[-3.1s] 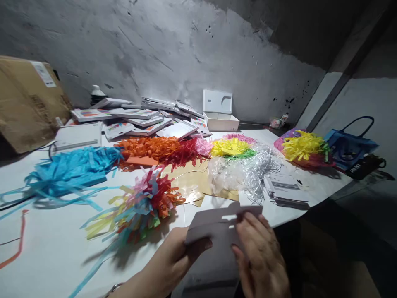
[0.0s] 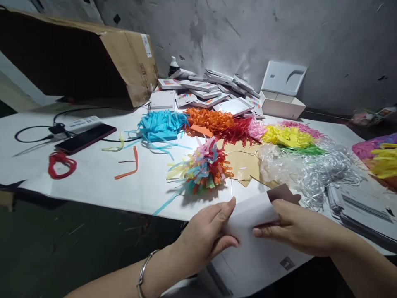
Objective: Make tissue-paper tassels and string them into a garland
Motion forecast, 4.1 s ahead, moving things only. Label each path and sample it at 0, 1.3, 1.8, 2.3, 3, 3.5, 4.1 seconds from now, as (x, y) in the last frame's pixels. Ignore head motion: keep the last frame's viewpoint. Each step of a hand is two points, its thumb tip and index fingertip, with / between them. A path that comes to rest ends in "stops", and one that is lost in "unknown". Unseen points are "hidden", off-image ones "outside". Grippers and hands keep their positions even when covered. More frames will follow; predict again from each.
flat white packaging box with hang tab: (254, 247) (250, 257) (259, 261) (226, 210) (220, 207) (221, 208) (226, 204)
left hand: (239, 245)/(238, 201) (223, 269)/(224, 216) (233, 293)/(232, 219) (206, 210)/(205, 212) (192, 201)/(200, 192) (195, 189)/(202, 177) (199, 187)/(201, 177)
right hand: (253, 234)/(263, 237) (260, 266)/(254, 226) unknown

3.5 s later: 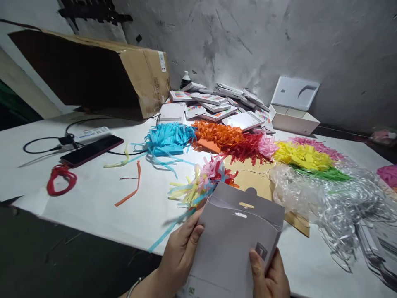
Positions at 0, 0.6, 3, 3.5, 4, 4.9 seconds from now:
flat white packaging box with hang tab: (231, 252) (237, 248) (242, 262) (249, 265) (244, 266) (245, 271)
left hand: (201, 226)/(209, 206) (205, 221)/(208, 206) (216, 224)/(217, 226) (226, 235)/(224, 239) (226, 221)/(220, 232) (242, 237)/(252, 233)
right hand: (253, 246)/(257, 242) (272, 238)/(275, 237) unknown

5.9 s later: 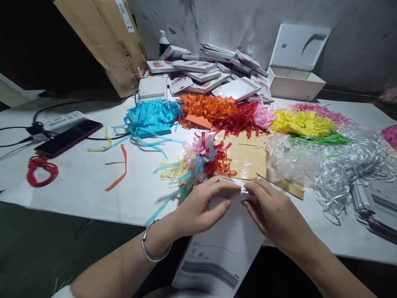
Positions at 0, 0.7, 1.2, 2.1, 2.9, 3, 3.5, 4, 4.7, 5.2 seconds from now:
flat white packaging box with hang tab: (218, 242) (220, 248) (220, 250) (225, 259) (225, 271) (224, 274) (224, 269) (220, 261) (221, 263) (224, 269)
left hand: (229, 202)/(243, 191) (234, 200)/(244, 194) (235, 200)/(245, 189) (243, 210)/(261, 193) (240, 233)/(253, 212) (237, 235)/(249, 211) (233, 231)/(247, 212) (231, 225)/(245, 206) (229, 223)/(244, 206) (236, 230)/(246, 210)
right hand: (248, 199)/(240, 191) (251, 207)/(241, 197) (250, 198)/(242, 190) (262, 204)/(258, 203) (261, 229)/(261, 233) (260, 232)/(261, 236) (254, 228)/(250, 229) (251, 220)/(246, 222) (250, 222)/(252, 226) (250, 231)/(253, 235)

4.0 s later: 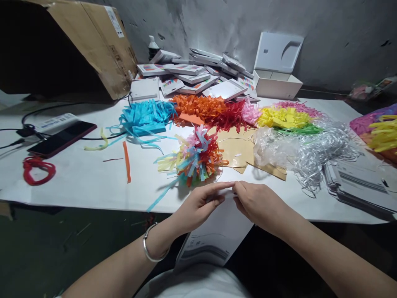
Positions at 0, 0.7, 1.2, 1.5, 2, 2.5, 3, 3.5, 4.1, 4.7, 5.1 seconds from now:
left hand: (223, 198)/(234, 183) (221, 198)/(234, 183) (227, 202)/(235, 186) (228, 203)/(235, 186) (230, 209)/(235, 192) (229, 203)/(234, 186) (230, 207)/(236, 190) (226, 202)/(232, 184) (230, 203)/(239, 188) (229, 203)/(235, 187) (228, 201)/(235, 183)
right hand: (241, 197)/(236, 199) (240, 198)/(241, 201) (240, 204)/(242, 206) (240, 205)/(249, 208) (242, 215)/(250, 216) (241, 205)/(248, 208) (241, 212)/(249, 213) (241, 203)/(251, 208) (245, 205)/(250, 209) (243, 205)/(247, 209) (240, 199)/(242, 203)

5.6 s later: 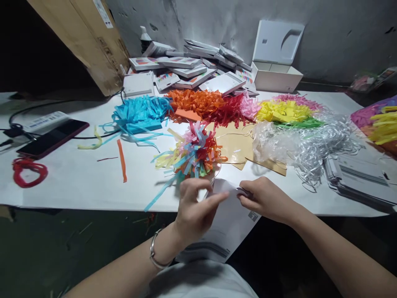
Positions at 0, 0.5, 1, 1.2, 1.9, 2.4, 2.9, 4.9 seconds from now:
flat white packaging box with hang tab: (220, 225) (227, 224) (225, 224) (225, 224) (221, 223) (219, 224) (215, 231) (147, 147)
left hand: (219, 197)/(231, 193) (226, 207)/(233, 202) (231, 200)/(232, 201) (230, 198)/(230, 201) (226, 189)/(227, 181) (226, 188)/(222, 197) (214, 187)/(213, 201) (140, 96)/(126, 91)
right hand: (241, 196)/(247, 202) (244, 197)/(253, 201) (242, 197)/(253, 200) (242, 197)/(251, 200) (238, 201)/(248, 203) (243, 207)/(250, 219) (253, 208)/(246, 213) (261, 161)/(258, 152)

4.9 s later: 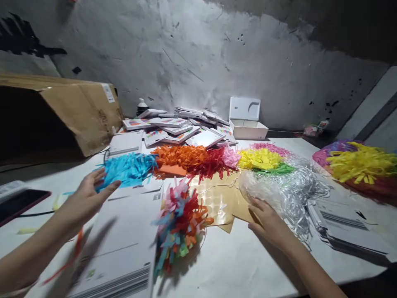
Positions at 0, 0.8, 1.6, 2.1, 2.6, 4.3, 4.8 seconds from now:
flat white packaging box with hang tab: (121, 244) (121, 244) (121, 244) (121, 244) (121, 244) (121, 244) (100, 270)
tan sheet of clear stickers: (218, 199) (218, 197) (222, 206) (228, 214) (228, 214) (206, 210) (206, 210)
left hand: (130, 172)/(116, 165) (216, 223)/(220, 230) (215, 209)/(213, 214) (220, 228)/(217, 238) (223, 226)/(227, 228) (108, 213)/(119, 218) (86, 242)/(82, 222)
right hand: (252, 218)/(248, 207) (231, 231)/(227, 223) (239, 233)/(236, 240) (222, 224)/(217, 222) (224, 227)/(221, 225) unknown

